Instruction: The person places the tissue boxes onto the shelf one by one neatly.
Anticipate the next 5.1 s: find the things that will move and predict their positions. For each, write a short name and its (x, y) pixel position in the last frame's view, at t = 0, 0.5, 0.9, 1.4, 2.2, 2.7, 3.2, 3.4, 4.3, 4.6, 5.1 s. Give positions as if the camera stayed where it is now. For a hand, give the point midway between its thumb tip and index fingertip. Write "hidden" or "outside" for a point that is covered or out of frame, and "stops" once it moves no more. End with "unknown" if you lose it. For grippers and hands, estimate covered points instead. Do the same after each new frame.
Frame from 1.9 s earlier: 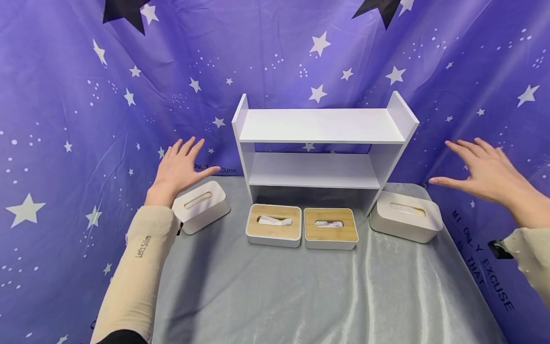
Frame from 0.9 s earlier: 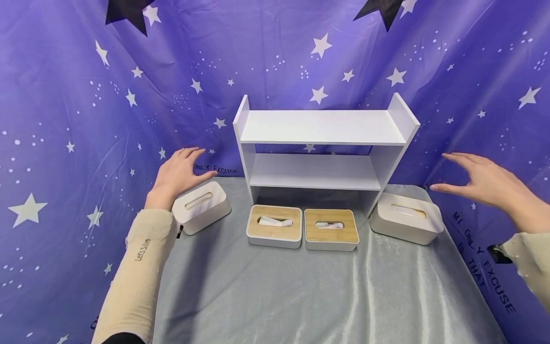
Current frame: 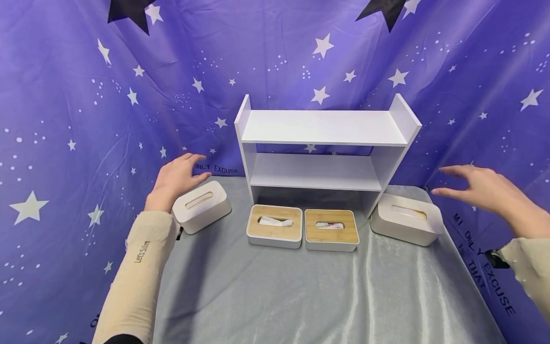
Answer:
left hand: (210, 166) (210, 169) (210, 170) (214, 171) (218, 178) (220, 182) (219, 188) (220, 190) (224, 198) (225, 200) (226, 204)
right hand: (444, 180) (442, 184) (443, 186) (444, 187) (439, 195) (435, 201) (429, 205) (427, 207) (418, 210) (416, 211) (413, 216)

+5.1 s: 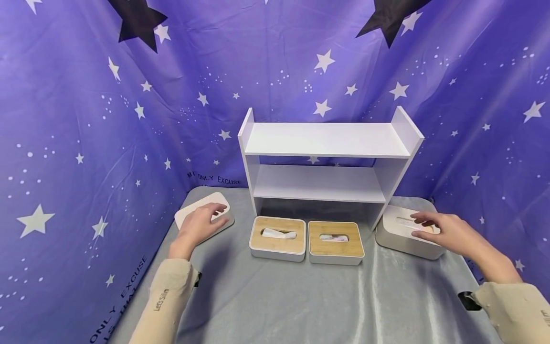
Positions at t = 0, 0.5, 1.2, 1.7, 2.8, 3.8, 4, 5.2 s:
left hand: (229, 214) (230, 218) (233, 222) (235, 223) (241, 229) (251, 235) (254, 236) (283, 244)
right hand: (418, 227) (414, 228) (412, 231) (409, 232) (407, 235) (404, 239) (403, 241) (389, 250)

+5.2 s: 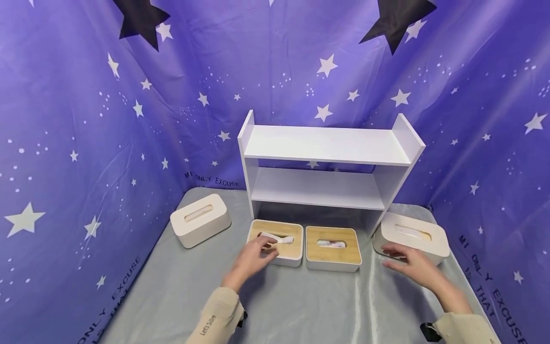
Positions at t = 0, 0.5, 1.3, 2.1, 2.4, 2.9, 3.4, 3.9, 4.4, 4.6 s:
left hand: (281, 249) (297, 253) (309, 257) (315, 261) (315, 261) (316, 264) (316, 263) (317, 265) stops
right hand: (388, 257) (383, 259) (377, 261) (372, 263) (369, 262) (369, 260) (365, 259) stops

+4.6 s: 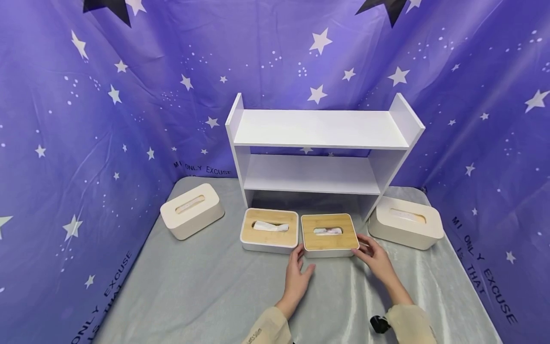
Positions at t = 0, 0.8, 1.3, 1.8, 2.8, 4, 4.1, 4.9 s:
right hand: (359, 242) (359, 244) (360, 248) (361, 248) (364, 250) (368, 251) stops

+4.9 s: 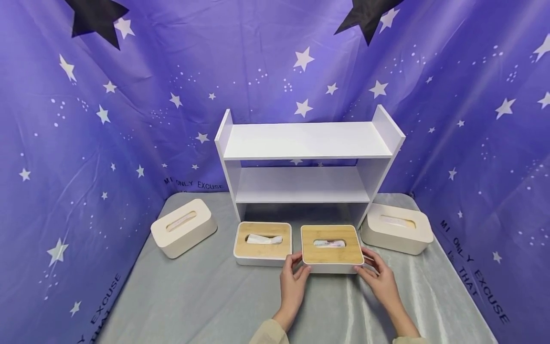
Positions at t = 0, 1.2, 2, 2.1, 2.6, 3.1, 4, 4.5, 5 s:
white tissue box with bamboo lid: (331, 247) (330, 243) (325, 240) (324, 239) (322, 237) (321, 237) (318, 236) (315, 235) (313, 234)
left hand: (311, 261) (310, 256) (304, 253) (303, 253) (301, 250) (299, 251) (296, 251) (293, 250) (291, 249)
right hand: (363, 258) (363, 254) (359, 251) stops

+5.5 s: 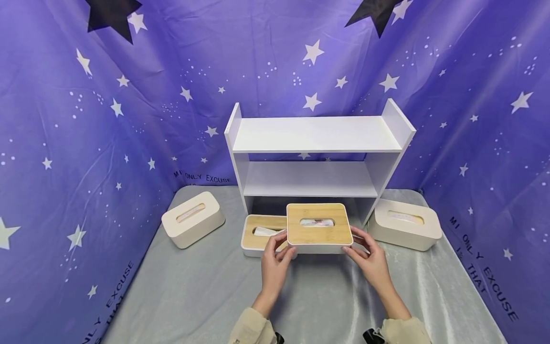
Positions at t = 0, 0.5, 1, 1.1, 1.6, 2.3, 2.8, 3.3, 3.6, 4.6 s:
white tissue box with bamboo lid: (318, 226) (317, 226) (316, 225) (316, 224) (314, 221) (310, 217) (308, 213) (304, 208) (302, 205) (295, 198)
left hand: (295, 241) (295, 240) (293, 239) (293, 239) (290, 237) (286, 233) (284, 230) (280, 227) (279, 222) (272, 213)
right hand: (353, 239) (352, 238) (351, 236) (351, 236) (348, 232) (345, 228) (342, 224) (339, 219) (336, 215) (328, 206)

